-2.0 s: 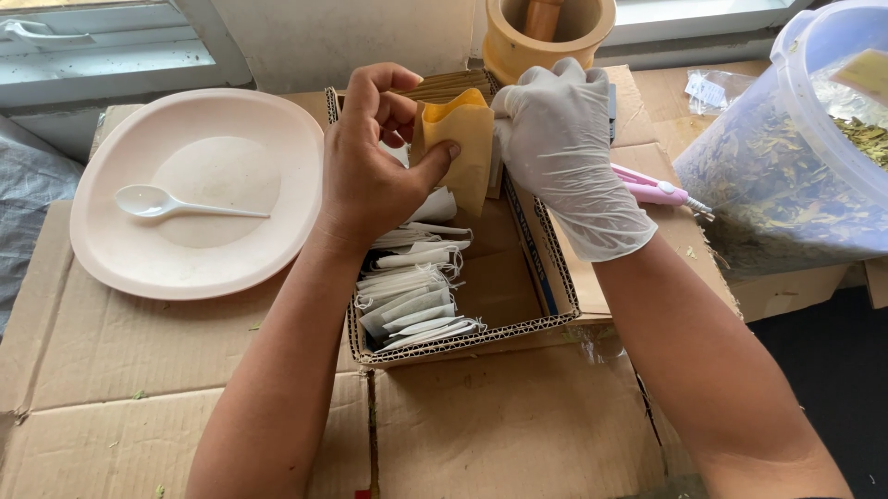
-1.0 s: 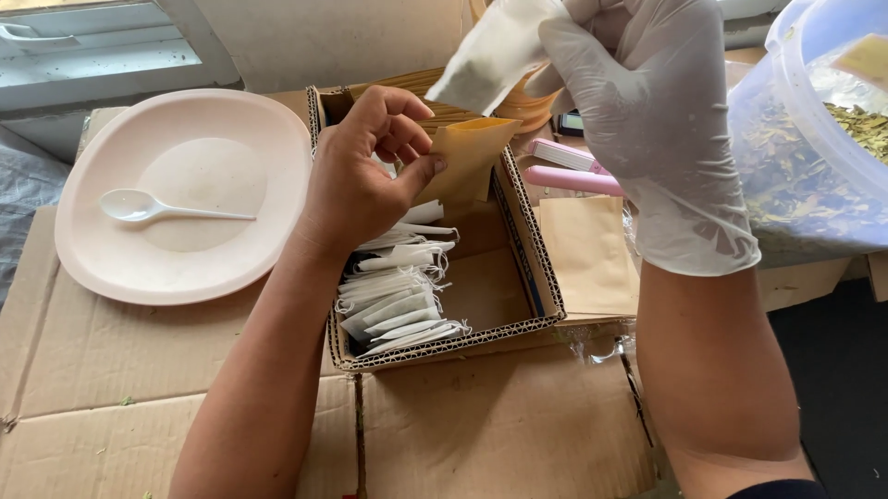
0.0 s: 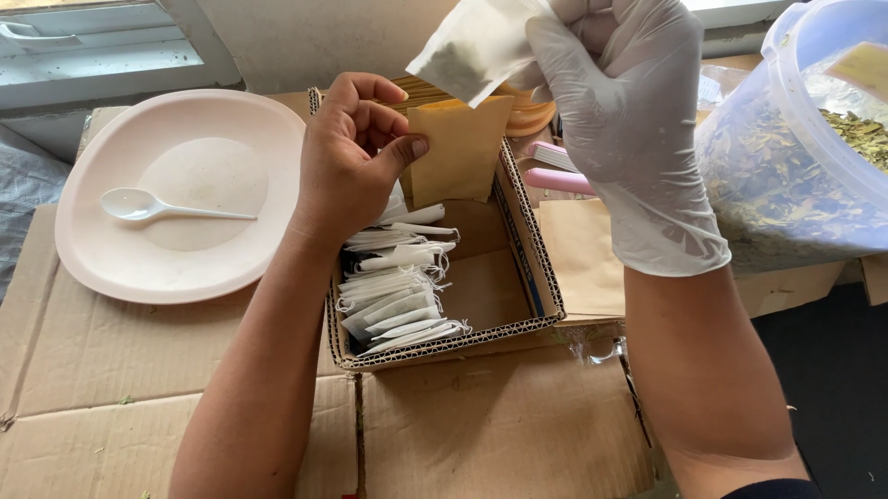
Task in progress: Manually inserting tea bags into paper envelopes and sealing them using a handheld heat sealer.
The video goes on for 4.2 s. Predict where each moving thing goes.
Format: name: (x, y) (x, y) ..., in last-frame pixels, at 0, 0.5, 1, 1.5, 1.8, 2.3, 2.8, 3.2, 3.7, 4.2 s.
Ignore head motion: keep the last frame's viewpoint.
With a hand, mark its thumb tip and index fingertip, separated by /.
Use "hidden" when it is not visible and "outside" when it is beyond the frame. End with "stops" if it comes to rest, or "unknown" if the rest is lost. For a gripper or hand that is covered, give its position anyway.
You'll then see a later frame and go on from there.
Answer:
white tea bag: (472, 50) (473, 54) (493, 60) (488, 75) (474, 81) (470, 97) (463, 101) (456, 101) (445, 105) (453, 101)
right hand: (539, 28)/(563, 45) (530, 35)/(532, 52) (541, 37)/(546, 48) (529, 56)/(530, 27) (503, 68)/(509, 24) (500, 101)/(493, 25) (475, 103)/(477, 43) (475, 119)/(460, 43) (478, 139)/(446, 37) (464, 134)/(451, 33)

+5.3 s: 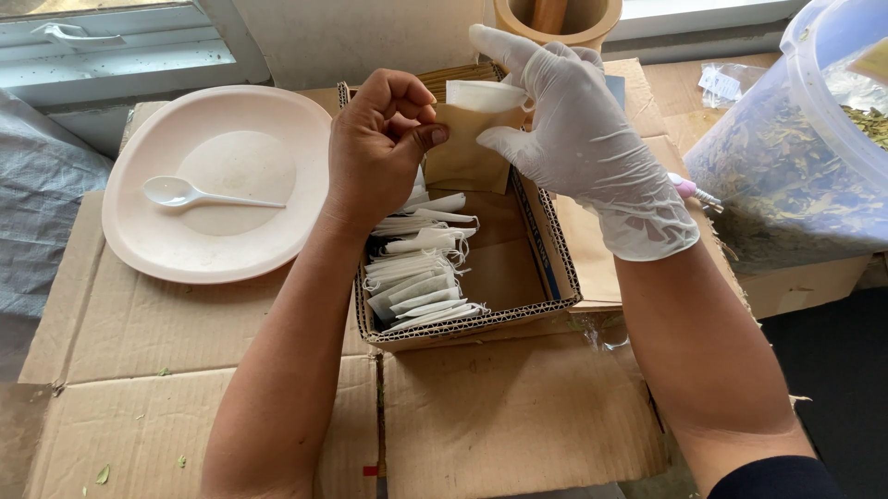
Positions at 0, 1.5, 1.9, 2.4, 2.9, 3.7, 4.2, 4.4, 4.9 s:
brown paper envelope: (468, 147) (461, 147) (466, 140) (463, 143) (455, 133) (461, 127) (468, 136) (470, 129) (473, 140)
left hand: (447, 130)/(427, 109) (444, 129)/(410, 116) (447, 129)/(415, 108) (434, 135)/(404, 123) (431, 125)/(399, 114) (433, 132)/(406, 114) (443, 141)/(415, 121) (444, 140)/(415, 119) (455, 152)/(431, 119)
right hand: (488, 139)/(476, 34) (486, 154)/(463, 38) (483, 140)/(476, 4) (485, 152)/(461, 37) (470, 147)/(464, 30) (478, 137)/(483, 9) (489, 141)/(475, 29) (485, 139)/(481, 14) (491, 140)/(472, 41)

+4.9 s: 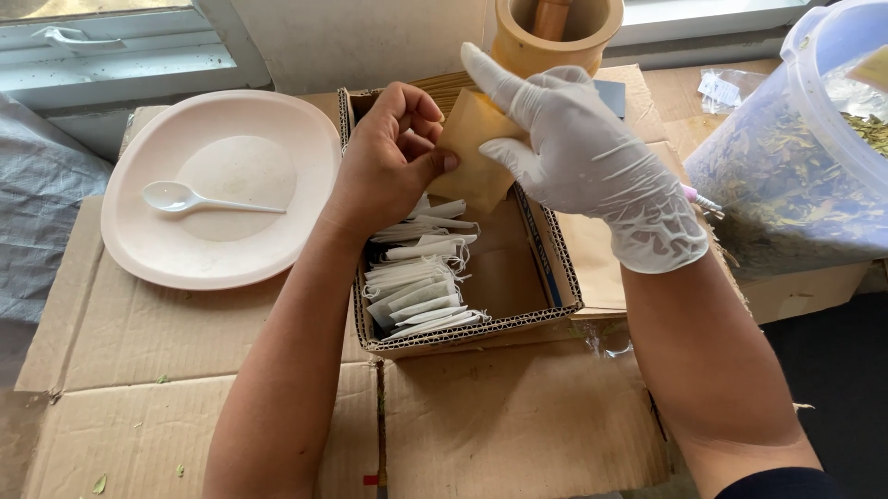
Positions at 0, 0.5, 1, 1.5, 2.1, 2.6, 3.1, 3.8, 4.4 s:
brown paper envelope: (475, 147) (475, 131) (468, 137) (472, 127) (464, 136) (474, 161) (475, 156) (474, 175) (468, 164)
left hand: (457, 159)/(433, 126) (456, 150)/(440, 130) (439, 128)/(439, 128) (438, 126)/(431, 126) (459, 150)/(450, 121) (464, 151)/(453, 153) (464, 154)/(452, 144) (475, 170)/(446, 161) (465, 157)/(461, 133)
right hand: (493, 147)/(475, 48) (496, 137)/(493, 14) (490, 149)/(484, 26) (491, 118)/outside (486, 109)/(491, 12) (493, 148)/(487, 62) (518, 129)/(497, 107) (494, 120)/(462, 72) (488, 139)/(455, 86)

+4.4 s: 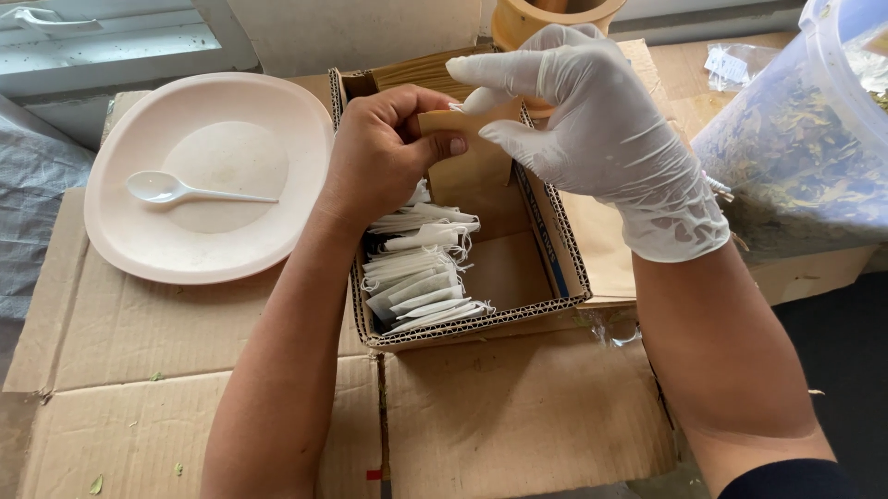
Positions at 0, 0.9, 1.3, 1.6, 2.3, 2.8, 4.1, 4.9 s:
left hand: (466, 143)/(461, 116) (473, 146)/(421, 108) (475, 155)/(429, 113) (472, 150)/(429, 112) (469, 147)/(421, 116) (461, 132)/(405, 93) (454, 120)/(435, 127) (438, 100)/(433, 113)
right hand: (491, 122)/(455, 65) (495, 136)/(449, 66) (469, 169)/(446, 63) (470, 134)/(447, 41) (488, 129)/(456, 45) (500, 92)/(482, 14) (510, 105)/(492, 51) (491, 94)/(488, 42)

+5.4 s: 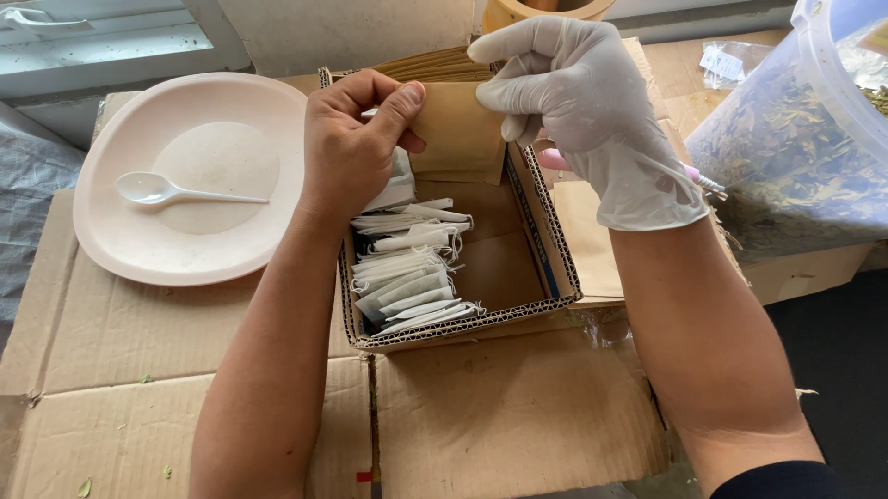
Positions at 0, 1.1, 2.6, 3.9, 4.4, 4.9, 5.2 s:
brown paper envelope: (457, 129) (463, 137) (470, 126) (470, 126) (475, 140) (463, 132) (460, 132)
pink handheld heat sealer: (558, 159) (558, 159) (633, 152) (538, 67) (512, 77) (491, 87) (485, 89)
left hand: (418, 87)/(412, 117) (441, 130)/(424, 86) (633, 194)/(579, 180) (445, 135)/(417, 89) (447, 110)/(445, 99) (436, 102)/(429, 104) (438, 129)/(427, 112)
right hand: (480, 94)/(475, 60) (491, 98)/(477, 67) (646, 178)/(634, 138) (547, 113)/(536, 44) (525, 104)/(522, 53) (507, 110)/(494, 68) (498, 110)/(487, 70)

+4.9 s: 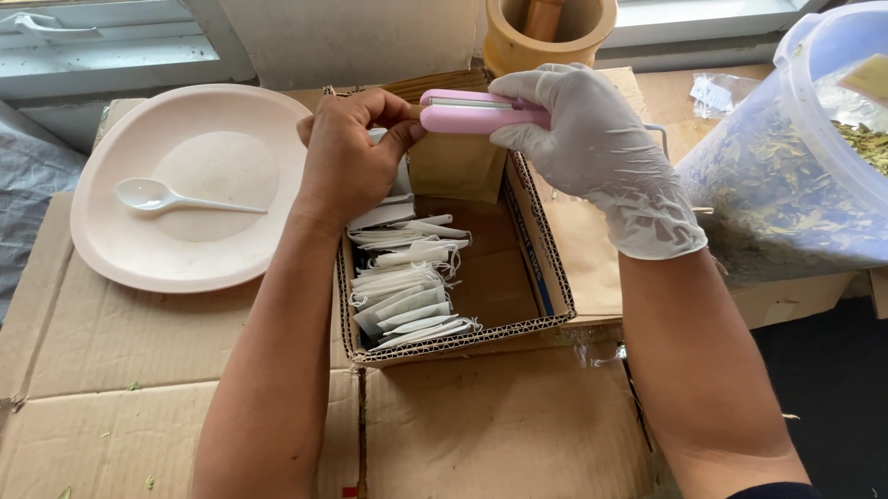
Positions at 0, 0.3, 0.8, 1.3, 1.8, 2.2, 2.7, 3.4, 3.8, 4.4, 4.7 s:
pink handheld heat sealer: (483, 112) (477, 114) (466, 122) (471, 122) (474, 118) (478, 119) (466, 117) (476, 102) stops
left hand: (430, 123)/(423, 124) (431, 148)/(421, 132) (443, 146)/(435, 138) (442, 150)/(437, 133) (437, 149)/(430, 140) (447, 145)/(430, 116) (431, 127)/(425, 125) (448, 149)/(434, 138) (445, 143)/(424, 138) (454, 140)/(391, 35) (455, 148)/(456, 86)
right hand: (498, 134)/(486, 93) (489, 134)/(479, 96) (481, 144)/(471, 92) (481, 142)/(478, 94) (489, 128)/(506, 149) (491, 127)/(504, 148) (481, 122)/(479, 87) (495, 97)/(530, 136) (499, 96)/(539, 137) (499, 93)/(548, 135) (493, 90)/(550, 136)

